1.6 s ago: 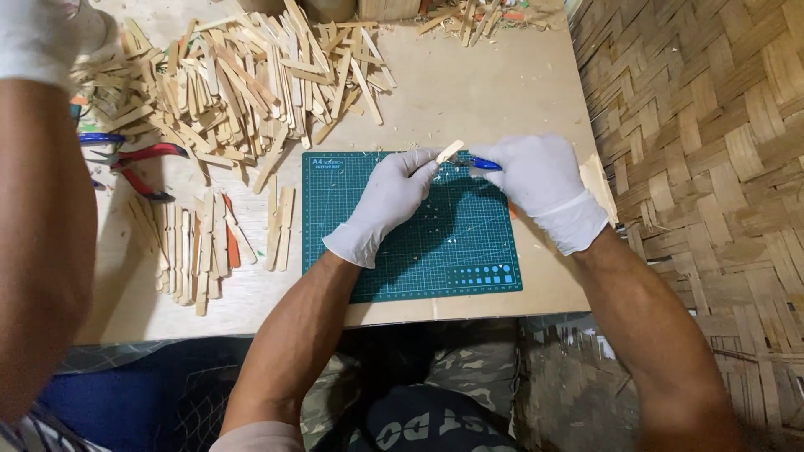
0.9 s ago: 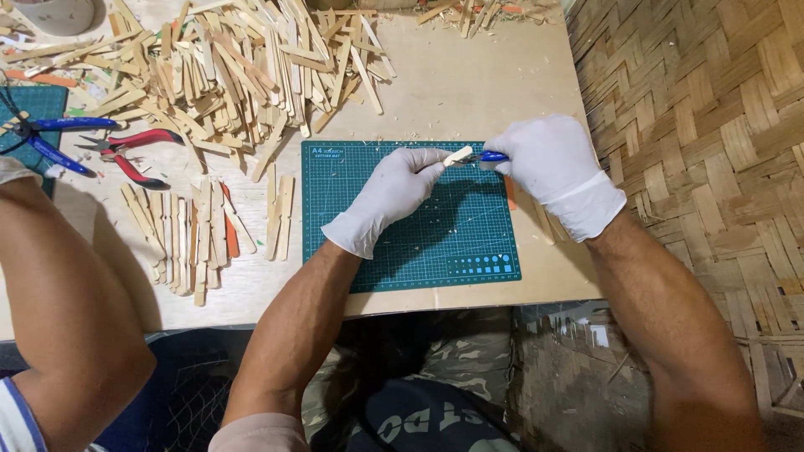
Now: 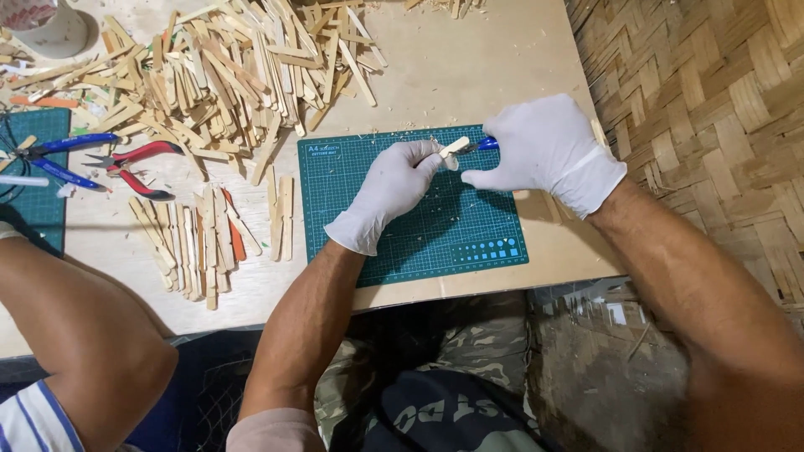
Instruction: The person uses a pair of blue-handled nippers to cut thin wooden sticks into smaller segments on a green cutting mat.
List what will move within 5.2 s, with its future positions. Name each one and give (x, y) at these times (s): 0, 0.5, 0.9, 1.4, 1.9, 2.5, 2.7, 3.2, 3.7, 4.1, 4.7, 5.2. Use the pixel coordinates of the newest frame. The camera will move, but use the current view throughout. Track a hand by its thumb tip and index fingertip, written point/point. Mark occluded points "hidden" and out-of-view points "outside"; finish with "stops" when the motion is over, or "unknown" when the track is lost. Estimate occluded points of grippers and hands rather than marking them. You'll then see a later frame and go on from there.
blue-handled nippers: (486, 143) (483, 147) (483, 144) (491, 98) (502, 87) (519, 76) (519, 72) (508, 72) (462, 114) (487, 143) (521, 95) (507, 98)
notched wooden craft stick: (447, 151) (448, 153) (447, 150) (435, 126) (442, 143) (459, 130) (456, 130) (457, 133) (440, 170) (421, 132) (468, 133) (468, 144)
left hand: (440, 159)/(448, 154) (441, 160)/(450, 156) (441, 161)/(452, 158) (434, 136)/(442, 153) (436, 132)/(453, 146) (448, 156)/(459, 153) (444, 154)/(452, 147) (445, 155)/(464, 157) (444, 151)/(438, 149) (406, 104)/(401, 123) (443, 139)/(445, 106) (450, 159)/(458, 165)
right hand: (468, 174)/(498, 148) (489, 144)/(507, 142) (499, 146)/(511, 138) (457, 109)/(460, 112) (468, 109)/(475, 115) (482, 95)/(488, 99) (485, 95)/(488, 98) (476, 92)/(490, 108) (439, 129)/(445, 132) (444, 161)/(448, 149) (506, 129)/(511, 141) (498, 132)/(514, 142)

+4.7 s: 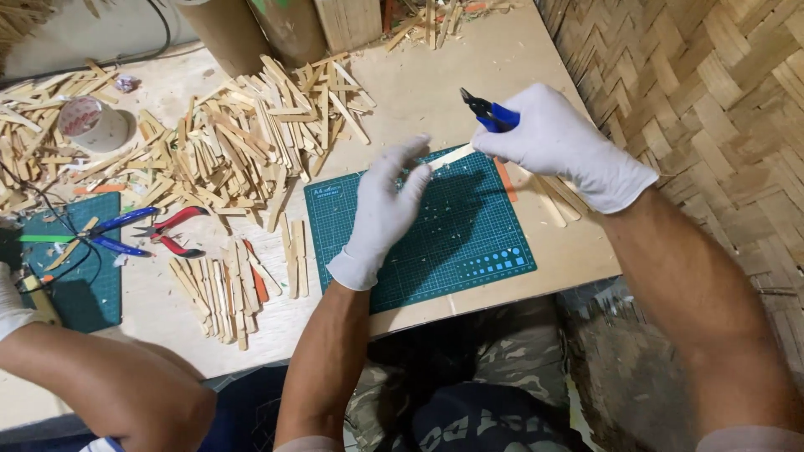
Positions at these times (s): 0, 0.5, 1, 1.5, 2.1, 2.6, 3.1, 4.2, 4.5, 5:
blue-handled nippers: (492, 114) (481, 118) (485, 127) (485, 129) (445, 174) (439, 173) (434, 174) stops
notched wooden craft stick: (450, 157) (454, 166) (445, 163) (450, 166) (410, 140) stops
left hand: (430, 166)/(426, 136) (441, 182)/(451, 186) (439, 177)/(445, 194) (444, 177)/(453, 195) (404, 157)/(419, 160) (403, 159)/(415, 154) stops
right hand: (485, 147)/(492, 157) (478, 151)/(495, 157) (471, 144)/(454, 131) (465, 148)/(460, 129) (435, 182)/(440, 172) (432, 176)/(439, 174) (429, 175)/(437, 180) (427, 173)/(435, 178) (427, 179)/(436, 180) (428, 178)/(442, 186)

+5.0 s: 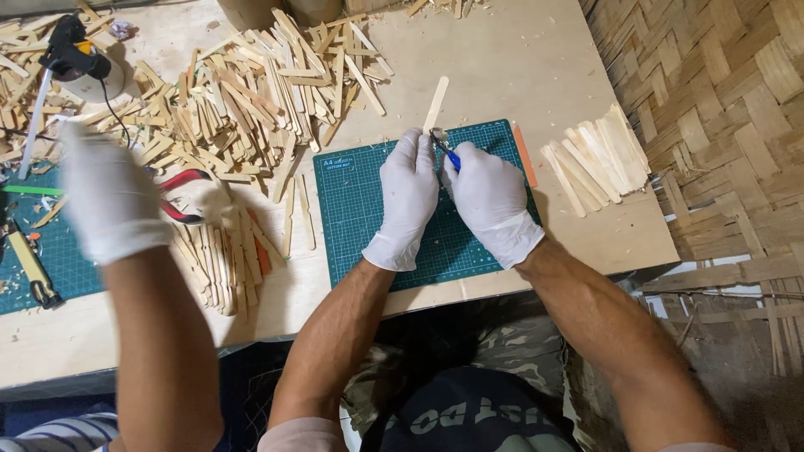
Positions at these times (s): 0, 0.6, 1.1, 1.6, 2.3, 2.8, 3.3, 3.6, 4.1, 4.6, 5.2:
blue-handled nippers: (451, 157) (465, 154) (492, 134) (490, 136) (494, 142) (496, 144) (524, 101) (517, 113) (534, 125) (485, 148) (489, 110)
notched wooden craft stick: (432, 117) (436, 116) (455, 124) (461, 137) (465, 143) (469, 143) (470, 140) (465, 151) (456, 138) (425, 111) (447, 110)
left hand: (425, 133)/(432, 128) (427, 132)/(438, 128) (445, 142)/(457, 136) (445, 150)/(470, 150) (450, 158)/(468, 173) (454, 161)/(467, 169) (455, 158)/(461, 163) (450, 161)/(453, 165) (450, 144)/(425, 95) (467, 136)/(466, 133) (453, 142)/(460, 140)
right hand: (449, 157)/(463, 167) (456, 156)/(459, 146) (496, 142)/(485, 127) (503, 148)/(521, 141) (523, 112)/(533, 135) (508, 121)/(529, 133) (490, 108)/(494, 116) (483, 143)/(489, 131) (492, 138)/(498, 131) (457, 137)/(463, 136) (443, 127)/(455, 108)

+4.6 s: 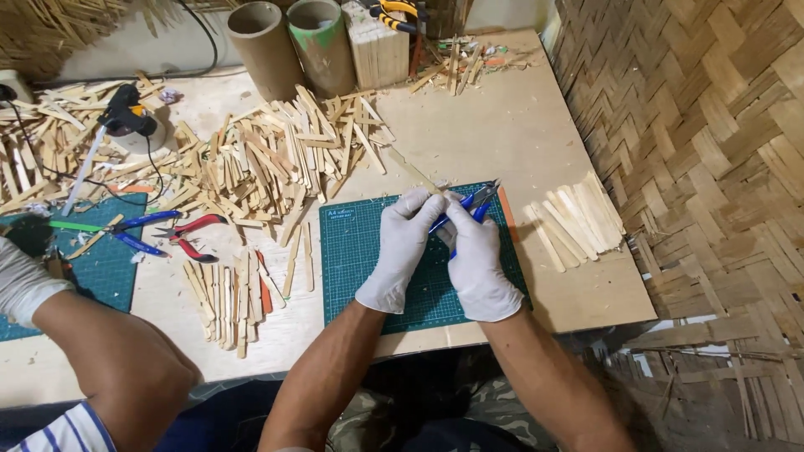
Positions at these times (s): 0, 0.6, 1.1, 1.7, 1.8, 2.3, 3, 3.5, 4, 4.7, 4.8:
blue-handled nippers: (470, 207) (471, 176) (473, 158) (470, 163) (469, 163) (471, 168) (454, 209) stops
notched wooden craft stick: (417, 175) (436, 174) (443, 163) (439, 169) (439, 168) (447, 174) (430, 158) stops
left hand: (453, 197)/(452, 195) (442, 201)/(448, 200) (438, 200)/(441, 194) (445, 206)/(444, 197) (443, 206)/(443, 197) (451, 210)/(453, 203) (432, 197)/(428, 188) stops
right hand: (445, 197)/(451, 196) (431, 189)/(441, 174) (441, 166)/(451, 165) (438, 172)/(447, 172) (439, 171)/(447, 171) (428, 186)/(439, 187) (441, 212)/(445, 197) (445, 211)/(448, 203) (448, 207)/(462, 217) (448, 208)/(459, 208) (446, 209)/(452, 199)

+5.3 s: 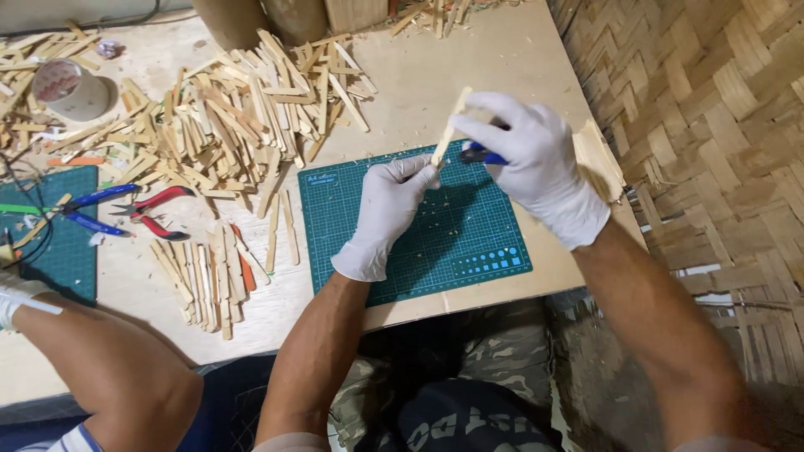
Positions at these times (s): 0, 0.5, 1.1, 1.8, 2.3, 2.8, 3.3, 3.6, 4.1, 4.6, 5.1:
blue-handled nippers: (484, 154) (473, 167) (486, 189) (475, 189) stops
notched wooden craft stick: (448, 129) (461, 152) (470, 161) (457, 170) (454, 164) (455, 172) stops
left hand: (438, 169)/(435, 157) (439, 181)/(443, 170) (457, 196)/(458, 185) (433, 195)/(438, 185) (430, 187)/(434, 182) (432, 191)/(435, 186) (431, 196)/(435, 189) stops
right hand: (459, 138)/(454, 120) (466, 146)/(457, 143) (482, 158)/(465, 150) (474, 202)/(482, 198) (480, 193)/(487, 191) (478, 196)/(483, 192) (482, 193)/(485, 188) (472, 193)/(483, 193) (478, 192)/(487, 197) stops

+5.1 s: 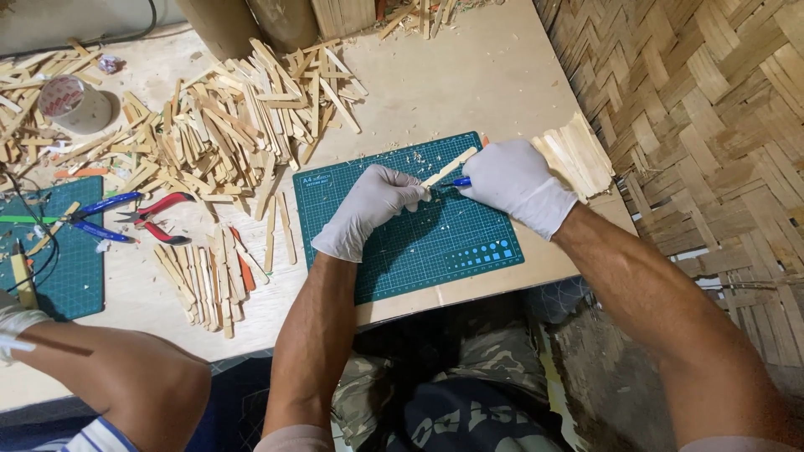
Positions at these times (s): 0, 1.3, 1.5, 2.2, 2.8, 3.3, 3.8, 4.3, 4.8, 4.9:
blue-handled nippers: (460, 182) (448, 110) (446, 111) (451, 104) (439, 124) (422, 137) (421, 143) (417, 145) (426, 140) (424, 142)
notched wooden craft stick: (446, 169) (423, 131) (422, 133) (419, 123) (410, 144) (370, 133) (378, 136) (371, 145) (394, 143) (394, 141)
left hand: (426, 193)/(428, 188) (433, 165)/(435, 161) (434, 168)/(435, 164) (427, 153)/(421, 142) (421, 157)/(414, 150) (383, 135)/(375, 132) (366, 119)/(379, 129) (362, 126)/(366, 121) (394, 139)/(386, 130) (391, 141)/(387, 134)
right hand: (463, 183)/(480, 187) (409, 136)/(416, 130) (409, 135)/(417, 133) (423, 124)/(428, 119) (410, 145)/(414, 141) (400, 154)/(400, 146) (396, 162)/(401, 162) (395, 167)/(399, 170) (404, 159)/(407, 156) (399, 161)/(402, 156)

